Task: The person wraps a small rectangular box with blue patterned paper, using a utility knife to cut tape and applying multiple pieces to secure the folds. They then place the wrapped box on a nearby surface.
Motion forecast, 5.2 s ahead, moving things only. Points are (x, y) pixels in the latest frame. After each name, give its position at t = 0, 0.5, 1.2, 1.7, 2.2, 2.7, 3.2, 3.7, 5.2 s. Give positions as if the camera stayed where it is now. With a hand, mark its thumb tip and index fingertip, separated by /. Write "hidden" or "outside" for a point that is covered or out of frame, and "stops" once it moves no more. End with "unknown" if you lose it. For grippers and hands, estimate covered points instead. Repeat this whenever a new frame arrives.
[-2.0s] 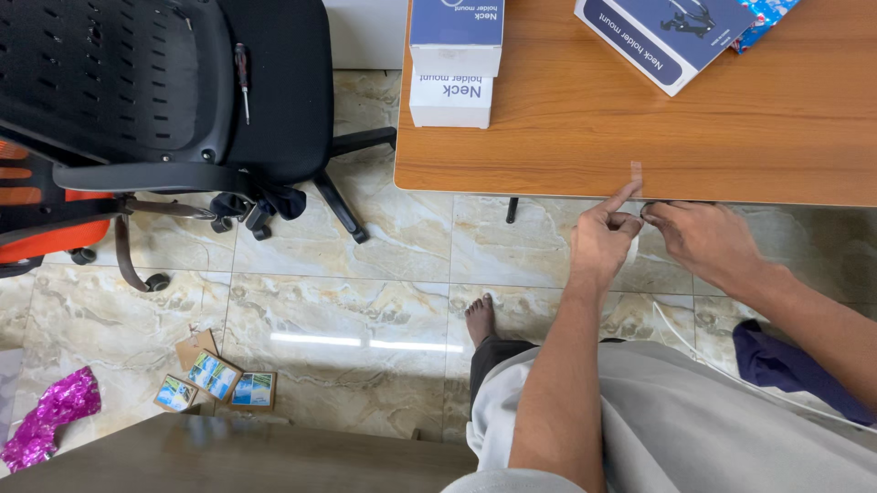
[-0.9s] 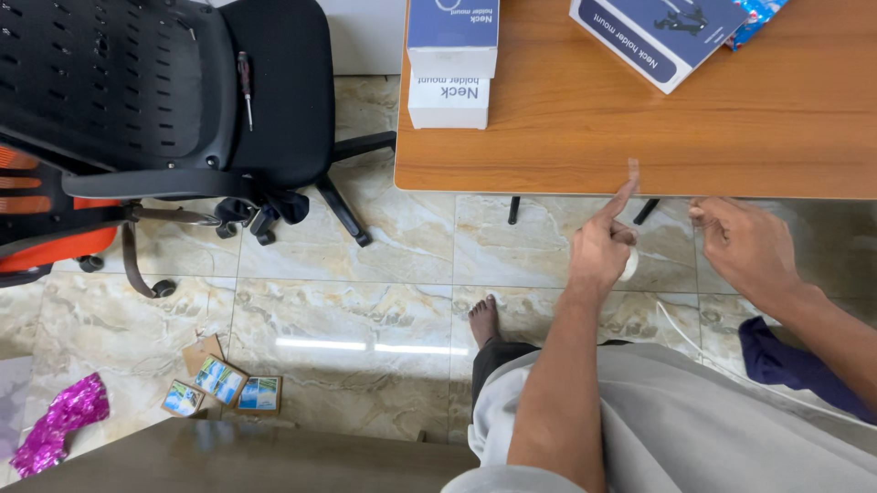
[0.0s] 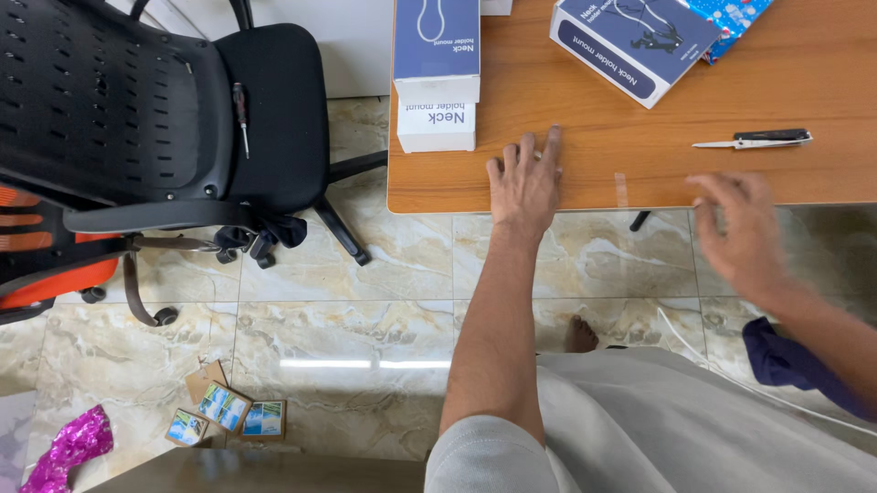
box wrapped in blue patterned paper: (730, 19) (730, 19) (730, 19) (730, 19) (730, 19) (730, 19) (730, 19) (730, 19) outside
strip of clear tape: (621, 196) (621, 196) (624, 197) (618, 198) (618, 194) (628, 198) (682, 152) (761, 142) hidden
left hand: (554, 172)/(554, 126) (547, 174)/(562, 135) (601, 209)/(594, 212) (625, 203)/(621, 216) (621, 188)/(613, 204) (632, 194)/(631, 209) (683, 152)/(677, 156) (756, 160)/(745, 161) (716, 39)/(709, 13)
right hand: (700, 211)/(692, 185) (642, 213)/(657, 219) (639, 214)/(662, 213) (634, 212)/(635, 211) (663, 207)/(663, 206) (664, 191)/(652, 179) (709, 148)/(666, 177) (762, 140)/(739, 145) (701, 90)/(750, 73)

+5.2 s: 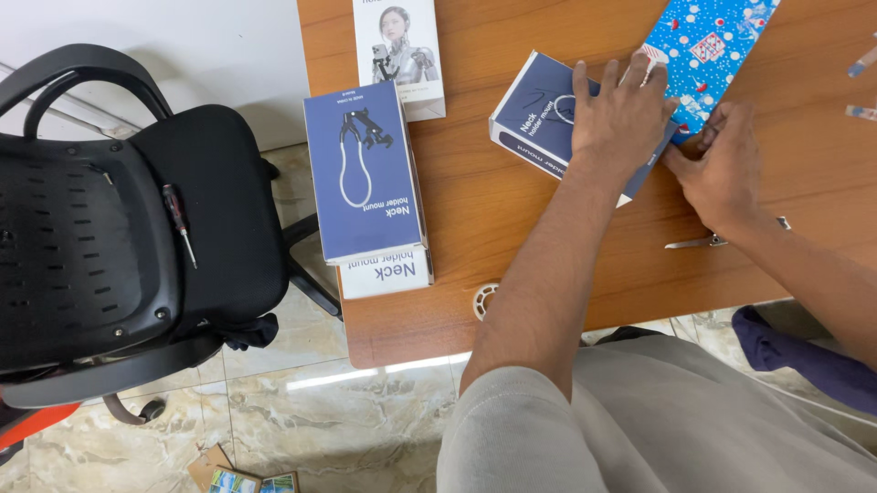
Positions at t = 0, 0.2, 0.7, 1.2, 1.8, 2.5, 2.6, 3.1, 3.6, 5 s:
box wrapped in blue patterned paper: (704, 58) (702, 57) (719, 46) (740, 41) (794, 16) outside outside outside outside outside
left hand: (669, 104)/(657, 70) (661, 105)/(655, 73) (661, 108)/(663, 77) (689, 138)/(686, 80) (757, 83)/(732, 42) (811, 7)/outside outside outside outside outside
right hand: (659, 146)/(709, 129) (660, 150)/(715, 128) (670, 142)/(727, 118) (690, 132)/(749, 106) (767, 84)/(825, 58) outside outside outside outside outside

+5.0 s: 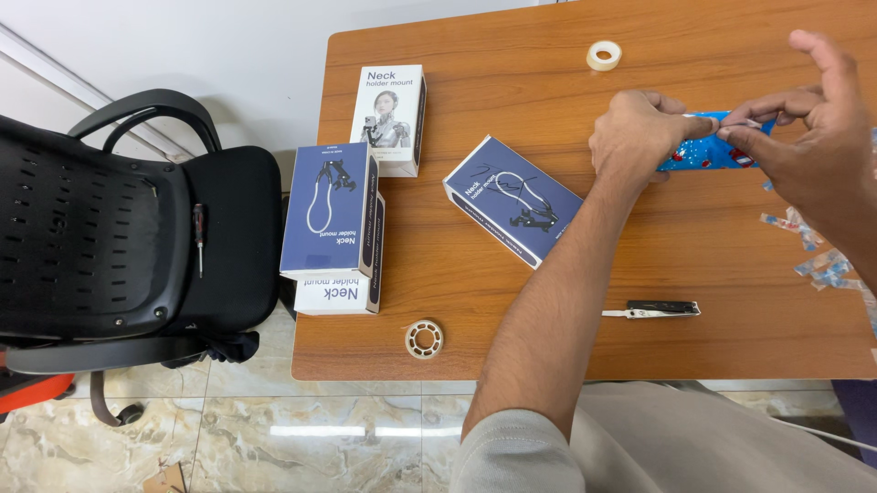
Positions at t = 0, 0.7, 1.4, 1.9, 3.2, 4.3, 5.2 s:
box wrapped in blue patterned paper: (702, 141) (703, 139) (704, 140) (703, 149) (694, 150) (693, 150) (678, 158)
strip of clear tape: (740, 123) hidden hidden hidden hidden (733, 129) (711, 144)
left hand: (717, 127)/(679, 123) (714, 126)/(682, 126) (715, 121)/(684, 124) (708, 126)/(684, 128) (703, 177)/(681, 133) (704, 132)/(692, 128) (708, 172)/(684, 153)
right hand: (734, 132)/(799, 55) (730, 145)/(785, 53) (713, 146)/(786, 53) (718, 136)/(798, 43) (737, 128)/(733, 124) (750, 118)/(751, 126) (715, 144)/(715, 147)

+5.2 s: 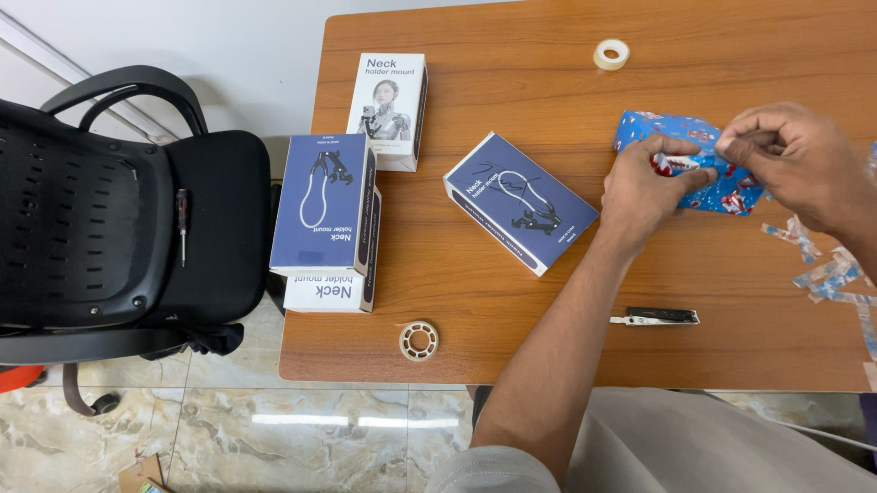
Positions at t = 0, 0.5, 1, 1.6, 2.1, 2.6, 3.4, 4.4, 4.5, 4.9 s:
clear tape roll with white core: (418, 340) (418, 340) (418, 340) (418, 340) (418, 340) (388, 353) (439, 435) (456, 442) stops
box wrapped in blue patterned paper: (689, 162) (686, 171) (682, 168) (679, 150) (661, 159) (659, 179) stops
strip of clear tape: hidden hidden hidden hidden hidden hidden hidden hidden (520, 353) (495, 353)
left hand: (720, 177)/(695, 157) (705, 215)/(686, 196) (699, 205)/(683, 183) (659, 184)/(656, 182) (541, 268)/(550, 278) (432, 334)/(410, 315) (486, 402)/(459, 365) (532, 400)/(514, 374) (514, 399)/(510, 384) (488, 384)/(488, 381)
right hand: (726, 148)/(725, 151) (718, 193)/(760, 135) (727, 176)/(719, 171) (692, 189)/(720, 169) (706, 173)/(694, 167) (732, 217)/(712, 211) (532, 329)/(523, 324) (544, 324)/(543, 324) (523, 330)/(522, 330) (499, 332)/(499, 330)

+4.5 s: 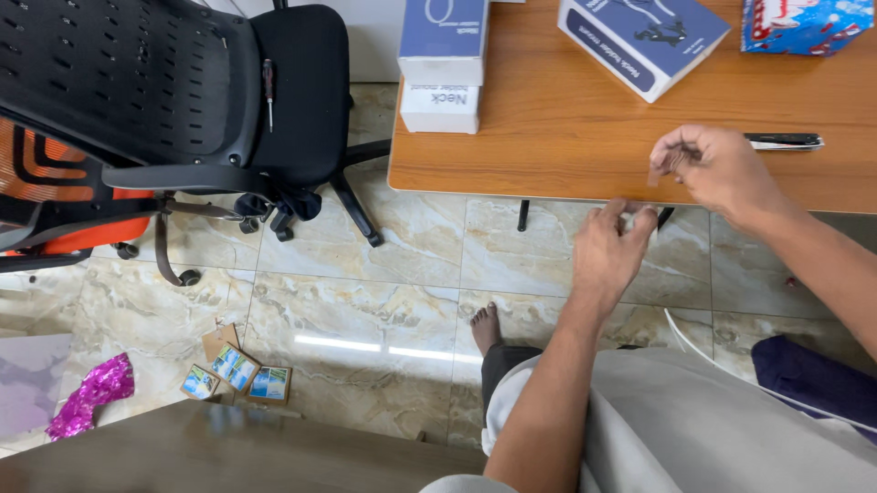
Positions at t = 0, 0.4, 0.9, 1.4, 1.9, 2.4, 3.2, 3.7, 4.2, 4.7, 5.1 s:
clear tape roll with white core: (611, 227) (601, 247) (594, 234) (592, 236) (595, 251) (583, 243) (579, 238) (573, 247) (567, 255) (561, 249) (566, 255)
black-handled utility knife: (774, 141) (774, 141) (774, 141) (774, 141) (774, 141) (774, 141) (654, 230) (636, 218) (616, 227) (665, 181) (707, 142)
strip of clear tape: (654, 178) (612, 193) (607, 193) (600, 186) (604, 190) (599, 185) (593, 184) (600, 181) (596, 184) (600, 177) (600, 177)
left hand: (651, 215)/(635, 215) (610, 218)/(602, 226) (615, 217)/(604, 216) (606, 219)/(601, 219) (605, 230)/(599, 236) (597, 221)/(591, 213) (597, 220)/(575, 199) (599, 229)/(596, 181) (598, 231)/(602, 182) (586, 229)/(602, 177) (586, 234)/(578, 168)
right hand: (659, 155)/(655, 159) (622, 171)/(621, 170) (610, 166)/(616, 167) (593, 198)/(621, 132) (602, 179)/(632, 127) (755, 136)/(760, 125) (643, 224)/(622, 215) (633, 228)/(626, 224) (613, 228)/(612, 228) (631, 220)/(619, 208) (706, 164)/(696, 145)

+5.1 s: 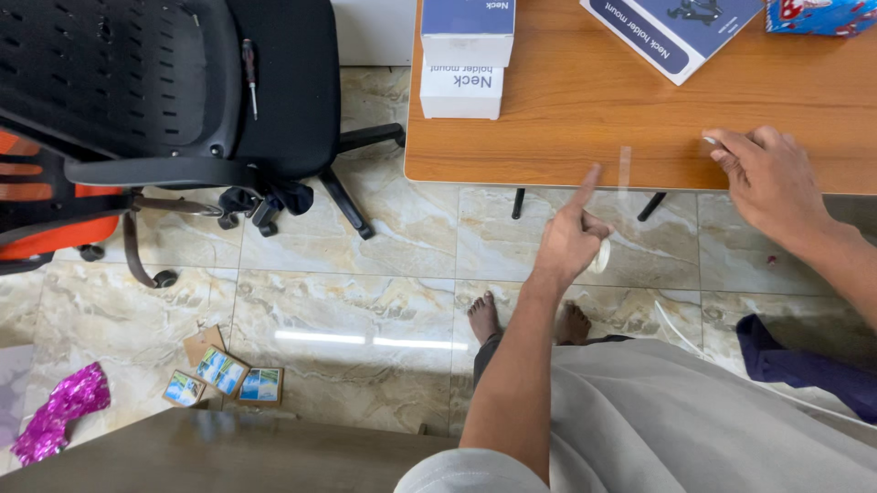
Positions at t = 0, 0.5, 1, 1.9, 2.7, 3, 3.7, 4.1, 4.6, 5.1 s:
clear tape roll with white core: (599, 255) (617, 181) (630, 181) (601, 196) hidden hidden (585, 238) (587, 249) (586, 253) (583, 238)
black-handled utility knife: (715, 141) (757, 146) (757, 146) (757, 146) (757, 146) (757, 146) (757, 146) (757, 146) (756, 162) (703, 227)
strip of clear tape: hidden hidden hidden (612, 153) (590, 181) (589, 183) (590, 187) (590, 188) (588, 190) (591, 175)
left hand: (608, 234)/(599, 167) (633, 162)/(566, 102) (650, 189)/(583, 126) (607, 178)/(595, 192) (590, 207)/(575, 210) (591, 209)/(580, 216) (588, 219)/(580, 232) (588, 227)/(586, 228) (588, 225)/(570, 215) (586, 215)/(576, 190)
right hand: (725, 161)/(714, 143) (684, 151)/(674, 131) (638, 161)/(631, 164) (622, 123)/(618, 126) (592, 159)/(596, 159) (593, 162)/(613, 111) (586, 173)/(618, 109) (642, 144)/(649, 120) (750, 172)/(758, 161) (703, 229)/(709, 220)

